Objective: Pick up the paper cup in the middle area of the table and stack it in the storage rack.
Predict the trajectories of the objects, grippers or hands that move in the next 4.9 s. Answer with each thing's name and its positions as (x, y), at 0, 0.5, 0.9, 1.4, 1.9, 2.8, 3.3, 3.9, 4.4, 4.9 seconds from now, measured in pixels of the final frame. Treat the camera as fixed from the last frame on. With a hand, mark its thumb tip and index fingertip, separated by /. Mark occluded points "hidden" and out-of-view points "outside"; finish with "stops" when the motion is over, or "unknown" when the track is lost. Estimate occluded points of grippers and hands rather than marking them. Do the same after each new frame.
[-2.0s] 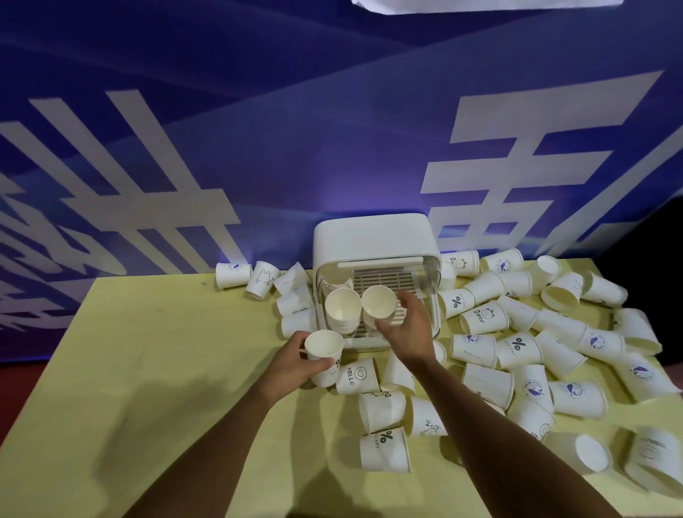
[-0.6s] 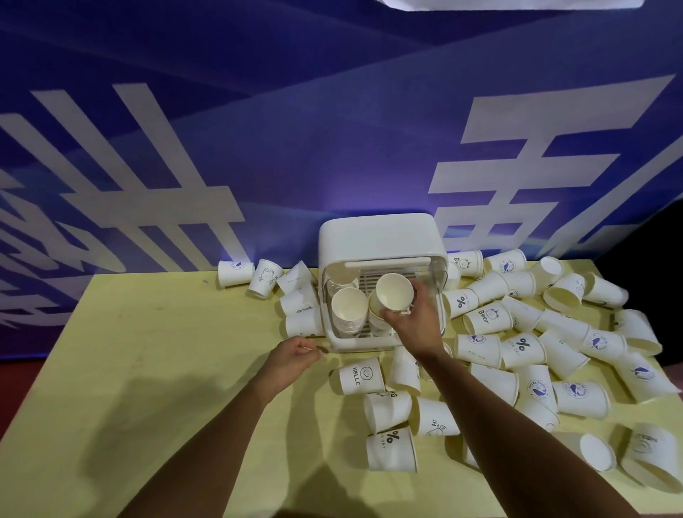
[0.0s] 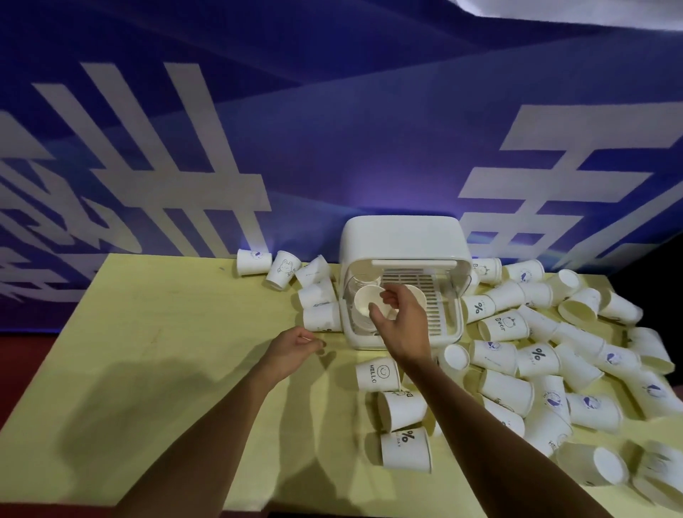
paper cup with cartoon drawing: (283, 269) (283, 269) (283, 269) (279, 264) (264, 263) (398, 284) (416, 290) (414, 299) (414, 299) hidden
paper cup with blue logo: (254, 262) (254, 262) (254, 262) (253, 260) (233, 271) (320, 299) (342, 300) (367, 326) (391, 327) (430, 292)
left hand: (321, 342)/(318, 341) (261, 315)/(255, 314) (252, 270)/(249, 280) (247, 248)/(251, 260) (225, 261)/(228, 269) (324, 289)/(320, 282) (349, 298)/(342, 283) (374, 324)/(367, 309) (405, 341)/(393, 315) (383, 338)/(374, 324)
right hand: (372, 306)/(382, 286) (286, 295)/(301, 280) (261, 276)/(283, 274) (267, 270)/(286, 276) (251, 275)/(276, 266) (375, 305)/(406, 280) (400, 311)/(429, 283) (404, 315)/(412, 305) (397, 325)/(406, 302) (422, 296)/(449, 270)

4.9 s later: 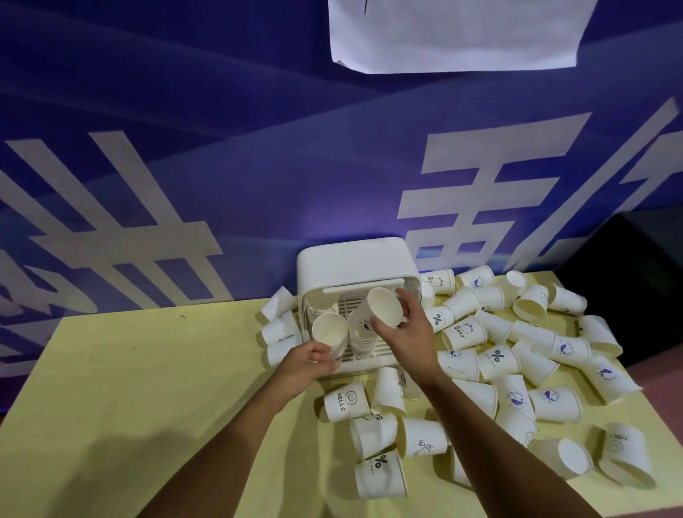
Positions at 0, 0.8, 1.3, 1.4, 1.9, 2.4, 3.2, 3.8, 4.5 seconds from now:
paper cup with blue logo: (378, 313) (362, 326) (363, 327) (363, 329) (364, 328) (364, 328) (364, 328) hidden hidden
white paper cup: (283, 351) (283, 351) (283, 351) (283, 351) (292, 348) (290, 378) (335, 382) (367, 318) (366, 325)
left hand: (341, 364)/(333, 351) (322, 368)/(318, 364) (321, 373)/(317, 368) (318, 375)/(314, 369) (295, 364)/(287, 342) (294, 395)/(279, 378) (333, 413)/(322, 383) (340, 425)/(334, 383) (340, 418)/(339, 386)
right hand: (370, 318)/(391, 289) (355, 333)/(372, 310) (351, 343)/(375, 311) (353, 344)/(380, 313) (359, 363)/(380, 340) (348, 377)/(359, 357) (332, 381)/(342, 363) (361, 328)/(380, 301) (357, 340)/(377, 308)

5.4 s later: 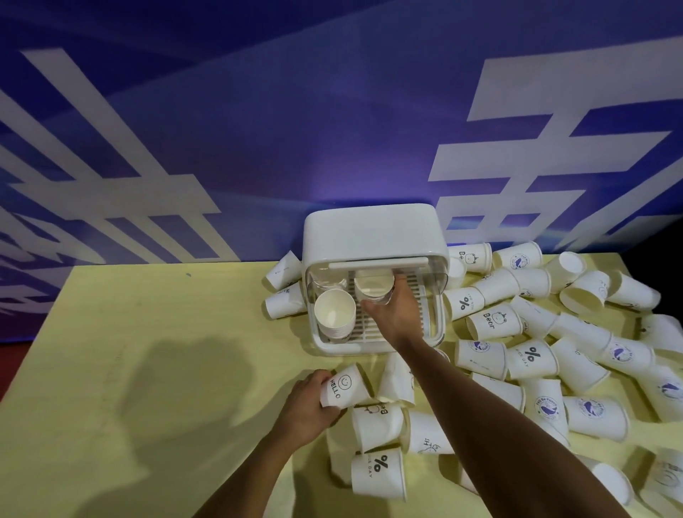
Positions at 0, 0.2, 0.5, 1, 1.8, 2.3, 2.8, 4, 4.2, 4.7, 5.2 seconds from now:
HELLO smiley paper cup: (345, 388) (335, 386) (327, 384) (316, 379) (282, 387) (342, 369) (368, 317) (369, 323) (369, 323) (369, 323) hidden
paper cup with line drawing: (285, 302) (285, 302) (285, 302) (285, 302) (285, 302) (285, 302) (292, 298) (311, 389) (328, 365) (379, 338) (377, 310)
left hand: (336, 409)/(333, 377) (329, 409)/(327, 377) (324, 409)/(320, 378) (316, 403)/(307, 377) (282, 404)/(286, 382) (275, 350)/(267, 328) (293, 329)/(283, 292) (318, 412)/(303, 398) (336, 389)/(324, 370) (366, 382)/(353, 350) (307, 360)/(304, 349)
right hand: (359, 300)/(381, 276) (355, 296)/(374, 276) (358, 300)/(378, 276) (357, 297)/(379, 278) (289, 366)/(307, 371) (351, 354)/(364, 339) (361, 327)/(385, 300) (339, 365)/(356, 352) (332, 369)/(353, 348) (371, 339)/(388, 319) (362, 323)/(394, 291)

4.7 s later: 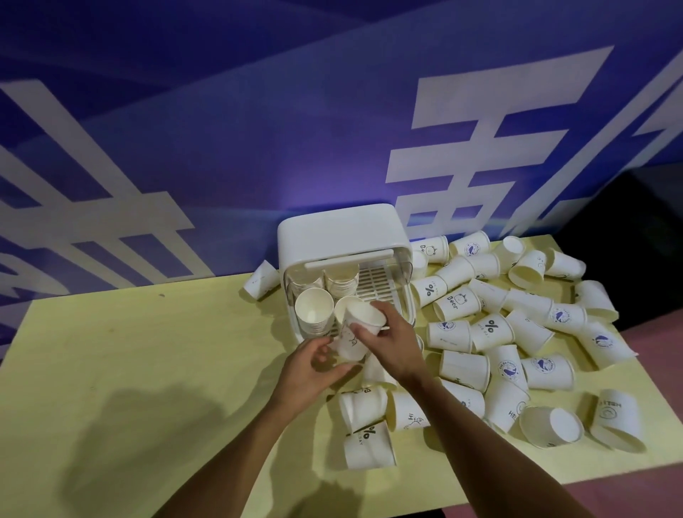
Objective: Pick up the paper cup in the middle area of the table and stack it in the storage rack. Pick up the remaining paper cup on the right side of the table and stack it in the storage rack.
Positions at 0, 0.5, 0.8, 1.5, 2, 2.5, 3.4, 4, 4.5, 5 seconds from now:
paper cup with line drawing: (359, 327) (354, 304) (352, 310) (353, 311) (353, 311) (353, 311) (353, 311) (353, 311) hidden hidden
dented white paper cup: (261, 281) (261, 281) (261, 281) (265, 277) (256, 313) (260, 353) (301, 411) (275, 391) (308, 375) (320, 365)
paper cup with black lettering: (363, 408) (363, 408) (363, 408) (363, 408) (363, 408) (363, 408) (355, 407) (332, 394) (365, 307) (354, 305)
left hand: (351, 367)/(336, 341) (293, 358)/(289, 348) (283, 343)/(278, 333) (263, 295)/(249, 273) (265, 331)/(246, 331) (271, 373)/(255, 376) (315, 433)/(302, 426) (287, 411)/(277, 405) (325, 397)/(307, 384) (336, 389)/(316, 372)
right hand: (352, 325)/(365, 308) (341, 316)/(367, 284) (339, 316)/(365, 286) (358, 319)/(371, 298) (375, 344)/(388, 323) (369, 376)/(380, 352) (371, 414)/(353, 383) (331, 414)/(324, 370) (361, 321)/(372, 287) (352, 321)/(364, 282)

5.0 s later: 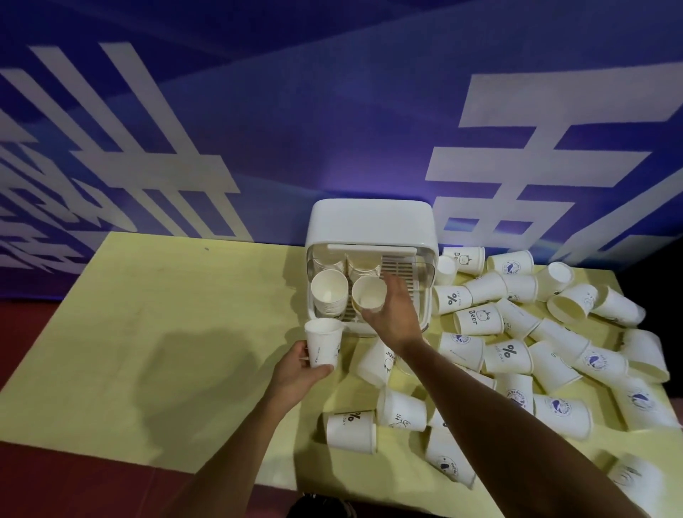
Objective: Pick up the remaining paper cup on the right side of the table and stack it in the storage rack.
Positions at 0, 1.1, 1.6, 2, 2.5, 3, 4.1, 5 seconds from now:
dented white paper cup: (323, 343) (371, 288) (369, 301) (369, 301) (369, 301) (369, 301) (369, 301) hidden
paper cup with percent sign: (351, 431) (351, 431) (351, 431) (358, 428) (347, 402) (340, 360) (341, 339) (333, 341)
paper cup with blue logo: (413, 350) (413, 350) (413, 350) (413, 350) (413, 349) (402, 350) (400, 290) (366, 299)
left hand: (331, 368)/(317, 348) (345, 367)/(333, 346) (360, 409)/(349, 380) (359, 454)/(363, 402) (350, 424)/(345, 385) (349, 374)/(334, 355) (350, 345)/(336, 328) (337, 350)/(327, 337)
right hand: (361, 309)/(382, 275) (361, 298)/(383, 268) (383, 337)/(402, 303) (399, 356)/(412, 326) (404, 358)/(419, 335) (404, 344)/(423, 339) (387, 314)/(407, 286) (368, 311)/(384, 294)

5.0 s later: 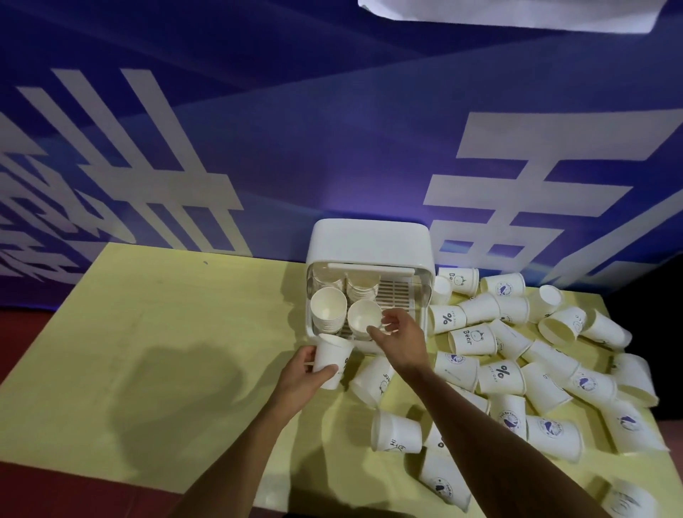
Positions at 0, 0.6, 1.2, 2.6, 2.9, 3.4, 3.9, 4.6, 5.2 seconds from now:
paper cup with percent sign: (331, 359) (368, 341) (374, 307) (366, 315) (366, 315) hidden hidden hidden hidden
paper cup with bear print: (371, 381) (371, 381) (371, 381) (367, 377) (347, 371) (337, 370) (325, 367) (343, 360) (377, 338)
paper cup with black doodle: (396, 433) (396, 433) (396, 433) (386, 427) (380, 409) (378, 312) (375, 298) (368, 312) (368, 312)
left hand: (335, 368)/(325, 355) (370, 366)/(357, 341) (346, 373)/(338, 363) (372, 394)/(346, 368) (348, 384)/(323, 358) (340, 379)/(320, 349) (330, 376)/(313, 348) (348, 362)/(330, 342) (347, 341)/(347, 342)
right hand: (366, 330)/(382, 313) (363, 344)/(377, 324) (359, 318)/(382, 288) (385, 445)/(384, 404) (376, 428)/(383, 389) (371, 328)/(394, 299) (361, 312)/(385, 287) (352, 370)/(366, 344) (369, 362)/(383, 331)

